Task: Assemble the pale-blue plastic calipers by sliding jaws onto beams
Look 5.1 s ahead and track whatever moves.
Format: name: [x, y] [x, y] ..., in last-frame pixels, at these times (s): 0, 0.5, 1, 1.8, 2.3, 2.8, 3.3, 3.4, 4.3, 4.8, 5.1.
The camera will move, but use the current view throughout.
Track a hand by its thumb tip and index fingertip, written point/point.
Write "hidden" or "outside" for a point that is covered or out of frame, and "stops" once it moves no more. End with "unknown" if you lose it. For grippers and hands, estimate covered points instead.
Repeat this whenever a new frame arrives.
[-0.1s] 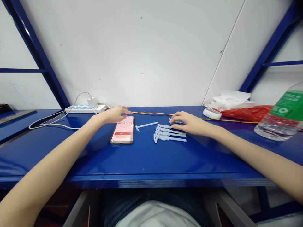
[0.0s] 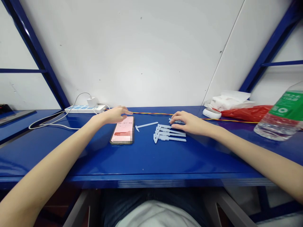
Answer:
pale-blue caliper beam: [147, 125] [147, 125] [147, 125] [152, 125] [149, 116] [152, 118] [162, 125] stops
pale-blue caliper sliding jaw: [176, 121] [176, 121] [177, 121] [178, 118] [176, 120] [177, 120] [174, 126] stops
left hand: [125, 116]/[133, 115] [137, 123]/[140, 120] [148, 123]/[148, 121] [147, 125]/[147, 126] [146, 116]/[143, 117] [149, 118]/[146, 118] [160, 125]/[154, 125] [162, 126]/[155, 126] [160, 133]/[155, 131] [158, 127]/[157, 129] [158, 127]/[157, 128]
right hand: [171, 126]/[170, 126] [175, 122]/[175, 118] [176, 122]/[177, 122] [175, 120]/[177, 120] [174, 122]/[174, 120] [174, 122]/[174, 120] [172, 128]/[171, 124] [171, 128]/[170, 124] [168, 128]/[168, 125] [169, 129]/[167, 127] [169, 128]/[167, 127]

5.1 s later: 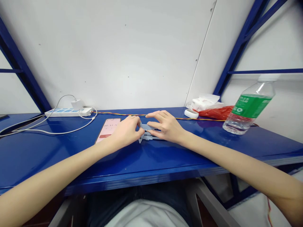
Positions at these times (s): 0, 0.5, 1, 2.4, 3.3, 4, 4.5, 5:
pale-blue caliper beam: [146, 127] [138, 119] [146, 126] [141, 118] [139, 122] stops
pale-blue caliper sliding jaw: [151, 127] [152, 120] [152, 126] [150, 119] [157, 123] [158, 123] hidden hidden
pale-blue caliper beam: [149, 127] [149, 127] [149, 127] [149, 127] [149, 127] [138, 114] [137, 125] [137, 125]
pale-blue caliper sliding jaw: [156, 128] [156, 128] [156, 128] [156, 128] [156, 128] [157, 116] [158, 125] hidden
pale-blue caliper beam: [147, 130] [147, 130] [147, 130] [147, 130] [147, 130] [147, 130] [147, 130] [144, 121]
pale-blue caliper sliding jaw: [155, 131] [155, 131] [155, 131] [155, 131] [155, 131] [155, 131] [155, 131] [153, 123]
left hand: [140, 128]/[139, 129] [129, 119]/[130, 119] [139, 129]/[138, 128] [136, 117]/[131, 124] [137, 123]/[136, 127] [132, 114]/[129, 120] [133, 120]/[129, 125] [142, 121]/[136, 128]
right hand: [149, 129]/[148, 128] [151, 123]/[151, 121] [149, 128]/[149, 126] [150, 122]/[151, 120] [152, 127]/[153, 127] [157, 118]/[157, 117] [150, 131]/[151, 129] [149, 125]/[149, 123]

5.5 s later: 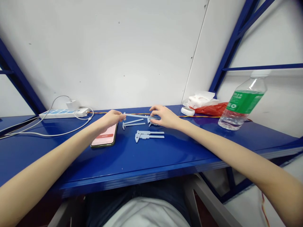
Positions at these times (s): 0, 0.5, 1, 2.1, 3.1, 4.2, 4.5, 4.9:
pale-blue caliper beam: [135, 116] [134, 122] hidden hidden hidden hidden hidden hidden
pale-blue caliper beam: [142, 132] [142, 132] [142, 120] hidden [140, 128] stops
pale-blue caliper sliding jaw: [151, 132] [151, 132] [150, 122] hidden hidden hidden hidden hidden
pale-blue caliper beam: [142, 136] [142, 136] [142, 136] [142, 131] [132, 129] [135, 134] [135, 133] [137, 131]
pale-blue caliper sliding jaw: [151, 136] [151, 136] [151, 136] [151, 131] [155, 127] [153, 123] stops
left hand: [128, 115]/[124, 121] [128, 122]/[123, 127] [140, 121]/[135, 127] [135, 125]/[130, 131] [125, 118]/[122, 117] [129, 133]/[129, 136] [130, 133]/[130, 133] [133, 131]/[131, 132]
right hand: [151, 120]/[151, 119] [145, 133]/[147, 132] [146, 124]/[146, 121] [146, 134]/[147, 133] [153, 122]/[151, 117] [151, 126]/[151, 122] stops

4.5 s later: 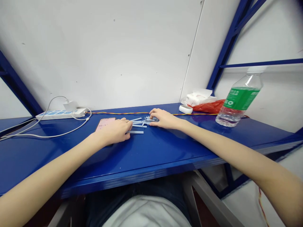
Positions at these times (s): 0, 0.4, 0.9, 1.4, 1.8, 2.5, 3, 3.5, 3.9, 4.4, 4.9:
pale-blue caliper beam: [133, 132] [134, 130] [132, 124] [132, 123] [134, 121] [137, 123] [134, 115] [139, 121] [138, 123] [138, 114] [142, 131]
pale-blue caliper sliding jaw: [151, 122] [151, 122] [151, 122] [152, 122] [148, 120] [145, 123] [148, 116] [146, 122] [145, 125] [148, 115] [150, 131]
left hand: [128, 133]/[127, 132] [130, 130]/[128, 131] [127, 126]/[125, 127] [126, 124]/[125, 125] [128, 122]/[125, 123] [135, 124]/[130, 125] [127, 120]/[122, 117] [136, 126]/[134, 123] [133, 126]/[131, 126] [123, 118]/[122, 119] [130, 127]/[130, 126]
right hand: [149, 124]/[150, 121] [149, 123]/[150, 122] [149, 125]/[149, 123] [151, 124]/[150, 123] [148, 122]/[148, 120] [142, 127]/[142, 123] [147, 119]/[147, 117] [143, 125]/[144, 122] [142, 126]/[141, 124] [147, 119]/[148, 117] [144, 135]/[146, 132]

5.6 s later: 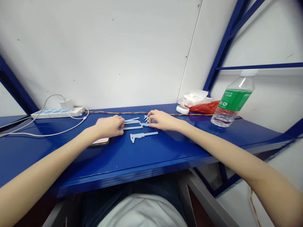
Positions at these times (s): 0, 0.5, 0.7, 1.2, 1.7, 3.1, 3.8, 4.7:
pale-blue caliper beam: [131, 128] [129, 123] [129, 122] [132, 120] [134, 120] [130, 116] [138, 127] [137, 128]
pale-blue caliper sliding jaw: hidden [149, 121] [147, 118] [144, 120] [142, 120] [141, 118] [145, 127] [145, 128]
left hand: [121, 130]/[121, 129] [122, 122]/[120, 124] [122, 121]/[121, 123] [129, 121]/[125, 122] [132, 121]/[128, 120] [120, 117]/[122, 117] [127, 126]/[125, 125] [121, 123]/[123, 121]
right hand: [149, 125]/[150, 126] [150, 122]/[150, 121] [149, 119]/[149, 118] [146, 121]/[146, 120] [143, 122]/[144, 120] [143, 119]/[144, 118] [142, 127]/[144, 126] [151, 122]/[153, 120]

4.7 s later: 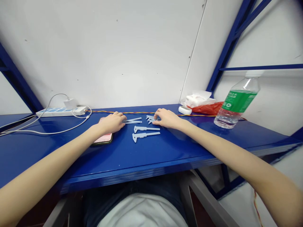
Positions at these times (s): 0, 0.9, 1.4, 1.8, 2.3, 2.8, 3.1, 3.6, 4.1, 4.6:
pale-blue caliper beam: [129, 123] [125, 114] [126, 113] [127, 114] [127, 113] [128, 115] [131, 118] [136, 122] [140, 126] [138, 123]
pale-blue caliper sliding jaw: hidden [159, 120] [148, 115] [146, 114] [144, 114] [139, 116] [141, 118] [148, 122] [146, 125] [144, 123]
left hand: [124, 122]/[126, 121] [118, 115]/[118, 116] [119, 115]/[118, 116] [120, 115]/[120, 116] [119, 114]/[119, 116] [122, 116]/[123, 117] [126, 118]/[126, 120] [132, 128]/[129, 125] [138, 131]/[134, 132] [133, 124]/[131, 125]
right hand: [153, 122]/[155, 120] [160, 119]/[160, 121] [154, 113]/[154, 116] [152, 113]/[152, 115] [150, 113]/[151, 116] [146, 115]/[146, 117] [142, 121]/[142, 118] [148, 124]/[148, 123] [145, 126]/[145, 126] [142, 124]/[141, 122]

